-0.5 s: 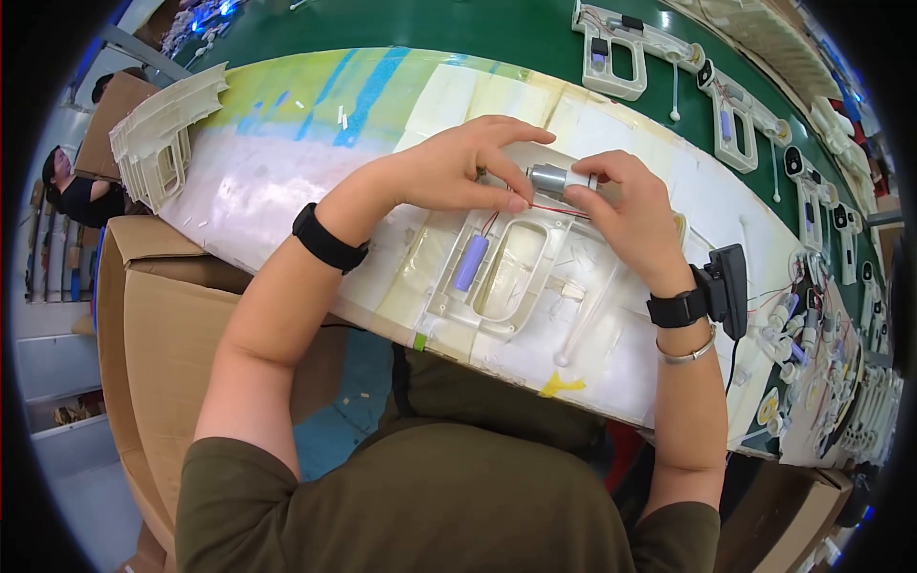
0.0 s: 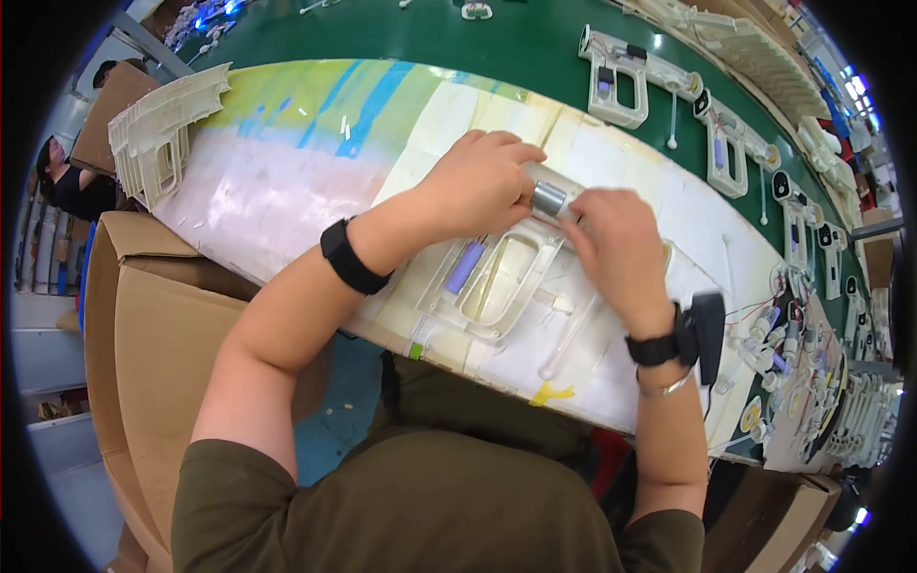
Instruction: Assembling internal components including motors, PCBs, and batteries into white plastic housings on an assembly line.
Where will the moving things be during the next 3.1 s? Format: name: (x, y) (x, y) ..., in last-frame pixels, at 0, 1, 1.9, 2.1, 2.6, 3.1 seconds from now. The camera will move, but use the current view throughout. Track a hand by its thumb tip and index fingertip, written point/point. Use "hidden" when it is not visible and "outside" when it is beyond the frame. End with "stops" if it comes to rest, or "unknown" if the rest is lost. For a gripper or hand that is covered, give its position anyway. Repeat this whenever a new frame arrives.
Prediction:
white plastic gun-shaped housing: (521, 249) (480, 37) (503, 43) (503, 43) (503, 43) (507, 32)
silver cylindrical motor: (550, 199) (473, 24) (508, 30) (508, 30) (508, 30) (503, 20)
wired assembly with green PCB, battery and yellow speaker: (476, 10) (476, 10) outside outside (417, 116) (554, 238)
left hand: (519, 210)/(513, 205) (458, 98)/(426, 49) outside outside (332, 122)/(418, 72) (487, 86)/(506, 56)
right hand: (568, 231)/(577, 210) (586, 257)/(591, 238) (555, 278)/(560, 258) (559, 274)/(564, 257) (554, 264)/(593, 202) (528, 258)/(528, 237)

